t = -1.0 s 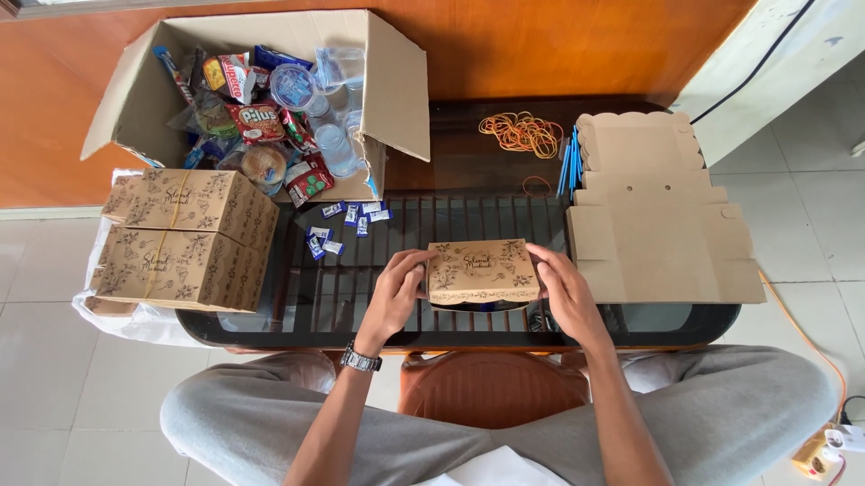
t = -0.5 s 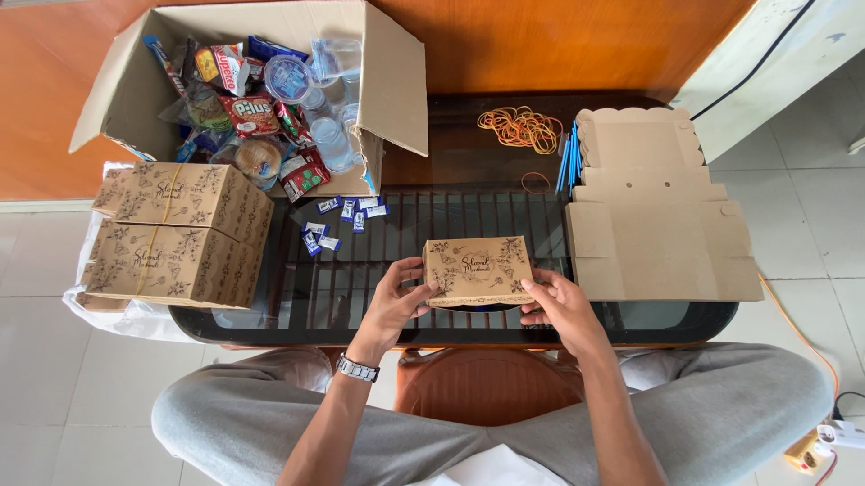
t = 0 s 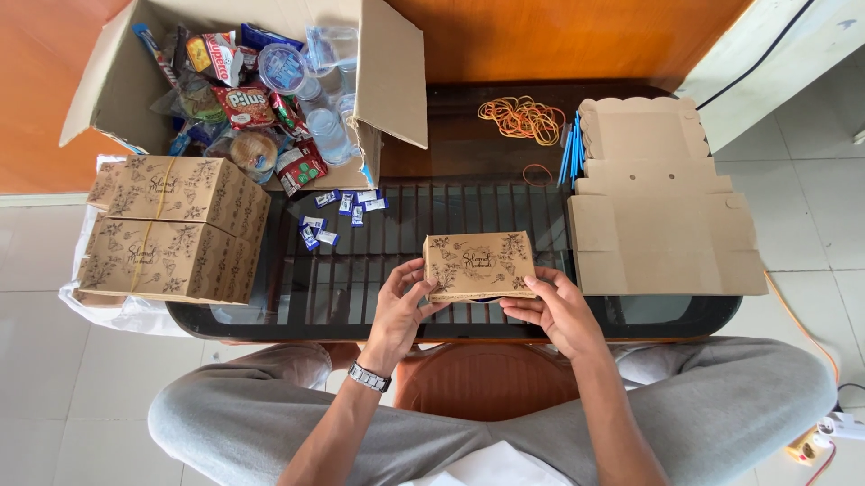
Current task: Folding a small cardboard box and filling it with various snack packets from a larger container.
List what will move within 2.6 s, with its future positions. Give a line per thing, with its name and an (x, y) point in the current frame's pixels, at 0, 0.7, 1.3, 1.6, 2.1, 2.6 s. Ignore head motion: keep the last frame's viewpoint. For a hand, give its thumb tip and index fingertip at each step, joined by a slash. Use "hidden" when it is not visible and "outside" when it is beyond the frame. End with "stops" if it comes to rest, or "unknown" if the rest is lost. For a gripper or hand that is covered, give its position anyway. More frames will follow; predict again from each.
left hand: (437, 278)/(425, 261) (445, 280)/(426, 266) (443, 287)/(429, 276) (432, 290)/(419, 249) (481, 296)/(464, 251) (485, 297)/(484, 257)
right hand: (528, 279)/(528, 271) (528, 280)/(533, 274) (521, 284)/(530, 271) (519, 286)/(542, 251) (493, 287)/(502, 248) (485, 298)/(484, 257)

